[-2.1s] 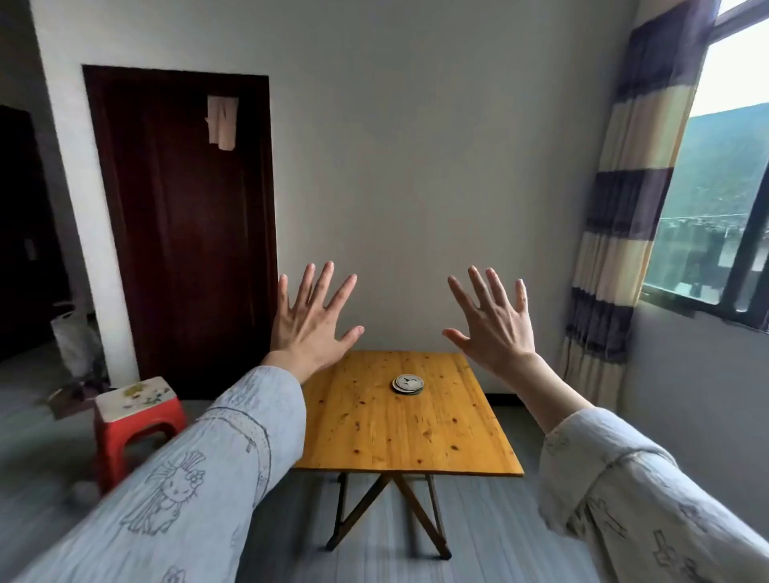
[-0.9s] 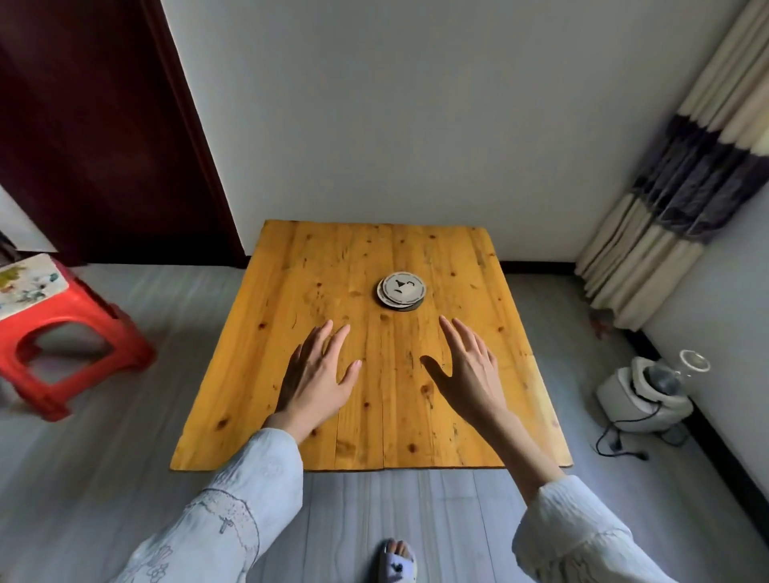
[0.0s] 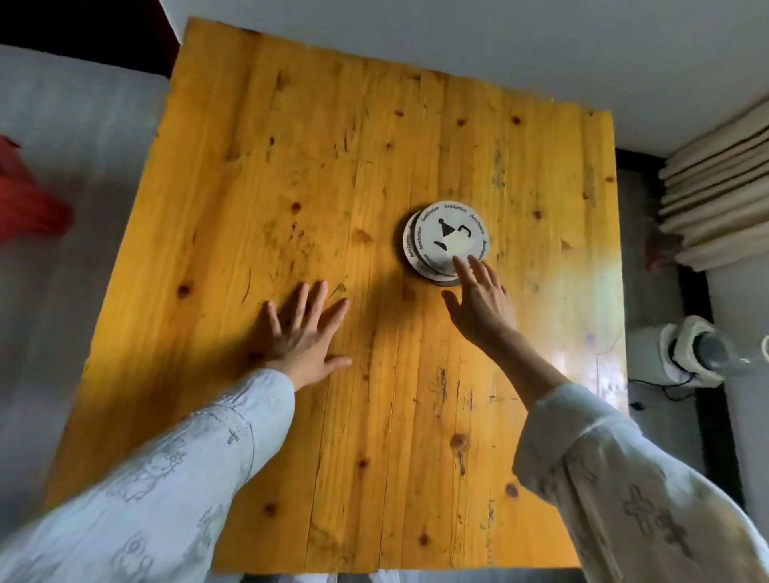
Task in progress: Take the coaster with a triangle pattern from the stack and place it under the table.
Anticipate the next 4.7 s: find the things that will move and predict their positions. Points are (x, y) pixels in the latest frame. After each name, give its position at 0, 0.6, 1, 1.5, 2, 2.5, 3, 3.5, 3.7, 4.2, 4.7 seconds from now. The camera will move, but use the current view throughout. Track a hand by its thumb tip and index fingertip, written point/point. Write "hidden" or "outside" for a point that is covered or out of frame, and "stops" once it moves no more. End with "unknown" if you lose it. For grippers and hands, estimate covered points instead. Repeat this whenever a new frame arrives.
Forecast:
white coaster with triangle-lidded pot pattern: (452, 237) (451, 238) (449, 243) (409, 395) (393, 458) (387, 470) (378, 493) (373, 504) (372, 506) (377, 518) (377, 515)
left hand: (352, 357)/(346, 294) (351, 357)/(346, 295) (347, 357)/(346, 296) (347, 407)/(346, 371) (340, 514)/(344, 473) (352, 523)/(346, 471) (335, 519)/(342, 469) (329, 530)/(347, 486) (330, 531)/(350, 489) (361, 528)/(365, 483) (596, 581)/(597, 537)
right hand: (444, 291)/(459, 252) (437, 273)/(449, 244) (453, 285)/(450, 261) (422, 453)/(411, 426) (414, 484)/(400, 454) (416, 453)/(415, 423) (432, 507)/(422, 482) (430, 519)/(415, 497) (429, 519)/(417, 496) (474, 528)/(465, 505) outside

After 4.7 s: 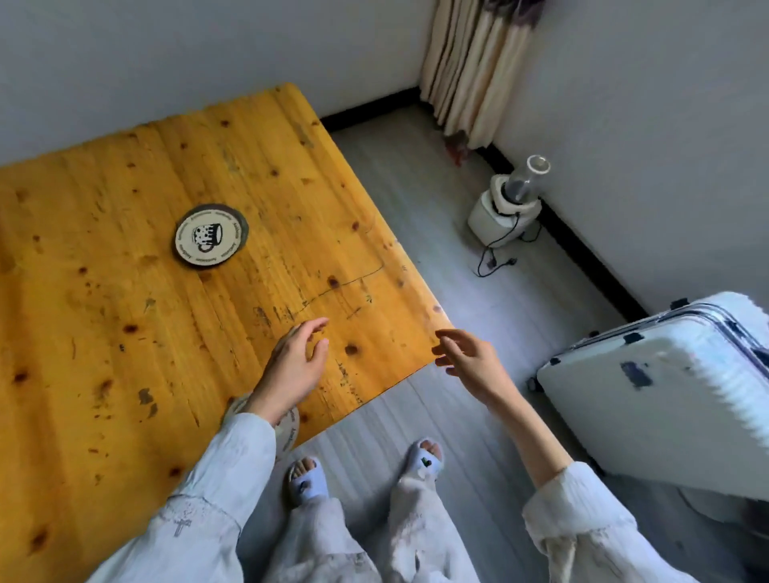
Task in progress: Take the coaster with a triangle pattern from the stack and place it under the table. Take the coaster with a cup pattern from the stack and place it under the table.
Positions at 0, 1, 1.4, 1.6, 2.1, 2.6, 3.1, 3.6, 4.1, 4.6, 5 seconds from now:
cream coaster with spotted mug pattern: (208, 237) (208, 237) (208, 237) (208, 237) (208, 237) (208, 237) (209, 236) (208, 239) (307, 227) (333, 219) (333, 217)
left hand: (326, 335)/(330, 316) (495, 218)/(485, 210) (476, 169)/(467, 165) (452, 164)/(441, 163) (416, 191)/(402, 196) (349, 244)/(324, 254) (335, 260)/(283, 275) (334, 261)/(283, 272) (332, 261)/(290, 273) (371, 239)/(339, 245) (356, 225)/(332, 239)
right hand: (443, 337)/(432, 337) (568, 171)/(553, 180) (526, 110)/(515, 122) (486, 104)/(476, 117) (409, 126)/(404, 138) (329, 187)/(326, 199) (250, 217)/(229, 220) (229, 233)/(220, 242) (341, 213)/(331, 218) (330, 203)/(319, 216) (315, 213)/(298, 226)

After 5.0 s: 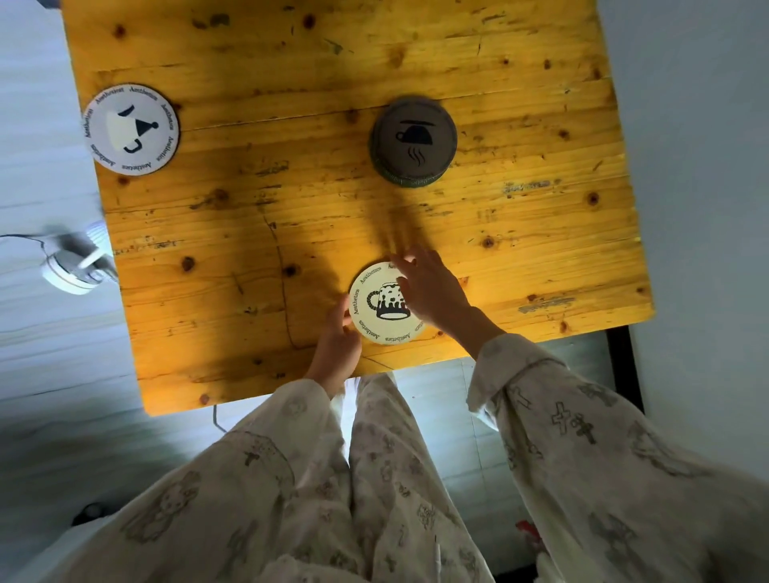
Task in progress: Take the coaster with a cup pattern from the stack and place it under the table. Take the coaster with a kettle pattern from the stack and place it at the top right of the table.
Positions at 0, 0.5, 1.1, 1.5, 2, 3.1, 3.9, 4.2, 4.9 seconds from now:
cream coaster with spotted mug pattern: (389, 302) (400, 315) (398, 313) (392, 319) (395, 323) (402, 337) stops
brown coaster with steaming cup pattern: (415, 139) (415, 139) (415, 139) (415, 139) (415, 139) (415, 139) (414, 141) (414, 146) (520, 173)
left hand: (354, 328)/(352, 288) (342, 306)/(345, 281) (350, 309)/(360, 288) (340, 319)/(347, 306) (357, 324)/(361, 301) (347, 310)/(350, 293) (346, 253)/(349, 180) (345, 253)/(350, 181) (453, 202)/(457, 170)
right hand: (400, 277)/(391, 250) (445, 303)/(442, 291) (437, 307)/(435, 299) (436, 290)/(433, 282) (432, 307)/(428, 297) (446, 299)/(440, 293) (453, 155)/(453, 158) (448, 149)/(449, 150) (572, 166)/(567, 161)

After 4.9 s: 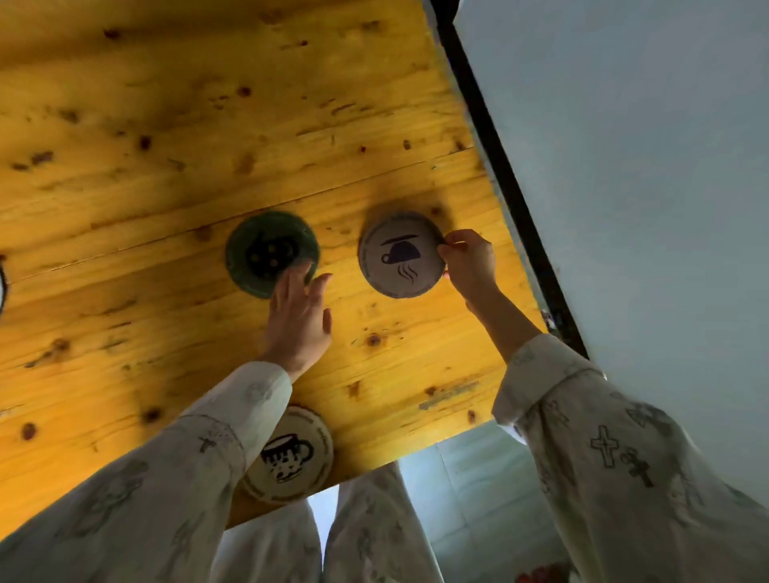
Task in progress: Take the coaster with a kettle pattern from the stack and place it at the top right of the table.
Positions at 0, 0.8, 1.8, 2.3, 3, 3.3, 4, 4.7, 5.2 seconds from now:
brown coaster with steaming cup pattern: (402, 255) (430, 229) (435, 199) (440, 188) (445, 175) (445, 175) (444, 172) stops
left hand: (324, 307)/(324, 272) (404, 256)/(401, 198) (423, 240)/(398, 187) (427, 221)/(408, 164) (434, 207)/(417, 155) (434, 208)/(417, 154) (425, 202)/(411, 156) (364, 269)/(350, 233) (116, 418)/(111, 379)
right hand: (443, 250)/(441, 242) (477, 226)/(472, 232) (474, 225)/(470, 202) (465, 217)/(473, 191) (473, 204)/(479, 179) (470, 211)/(480, 179) (467, 218)/(478, 186) (409, 249)/(410, 223) (170, 390)/(177, 358)

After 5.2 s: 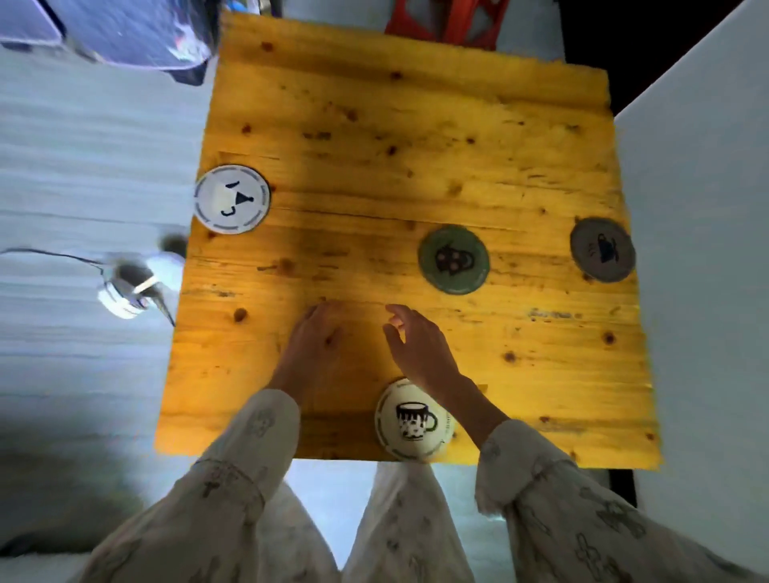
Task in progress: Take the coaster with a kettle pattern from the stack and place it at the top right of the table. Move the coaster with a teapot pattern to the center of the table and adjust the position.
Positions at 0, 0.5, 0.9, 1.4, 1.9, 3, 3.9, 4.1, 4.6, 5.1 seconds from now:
green coaster with dotted teapot pattern: (453, 258) (453, 258) (453, 258) (453, 258) (453, 258) (453, 258) (460, 258) (452, 269) (448, 220) (439, 111)
left hand: (340, 328)/(341, 299) (48, 293)/(61, 265) (81, 188)/(101, 171) outside outside outside/(464, 1) (461, 138)/(505, 177) (460, 139)/(508, 174) (463, 137)/(505, 178) (482, 80)/(487, 102)
right hand: (385, 324)/(386, 305) (130, 273)/(150, 255) (152, 194)/(172, 186) (216, 3)/(236, 6) outside (415, 22)/(425, 49) (470, 228)/(475, 265) (476, 251)/(477, 296) (455, 203)/(465, 244) (430, 98)/(439, 131)

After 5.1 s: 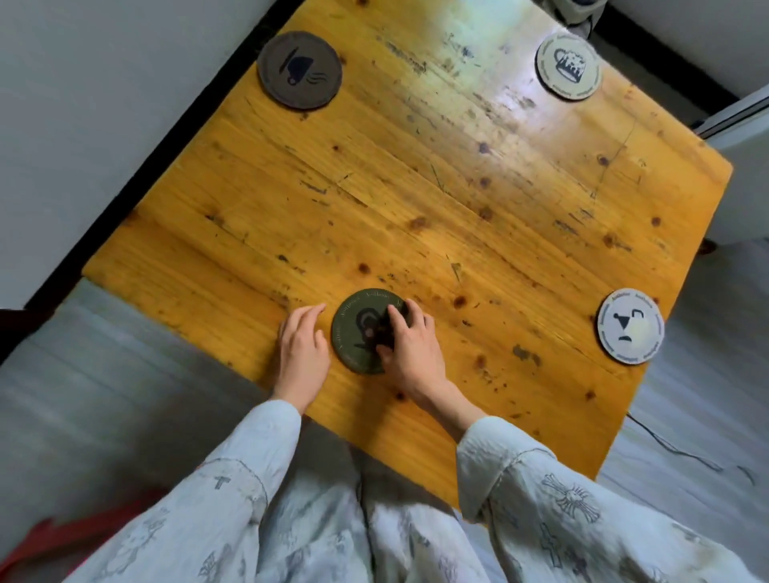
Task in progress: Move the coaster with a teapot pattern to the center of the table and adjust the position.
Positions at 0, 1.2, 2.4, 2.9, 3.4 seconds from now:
green coaster with dotted teapot pattern: (373, 331) (325, 365) (318, 373) stops
left hand: (317, 328)/(322, 300) (284, 363)/(278, 333) (275, 379)/(275, 350) (316, 336)/(311, 301) (359, 323)/(348, 257)
right hand: (383, 346)/(392, 303) (365, 362)/(369, 347) (359, 359)/(358, 347) (397, 317)/(405, 299) (421, 318)/(448, 270)

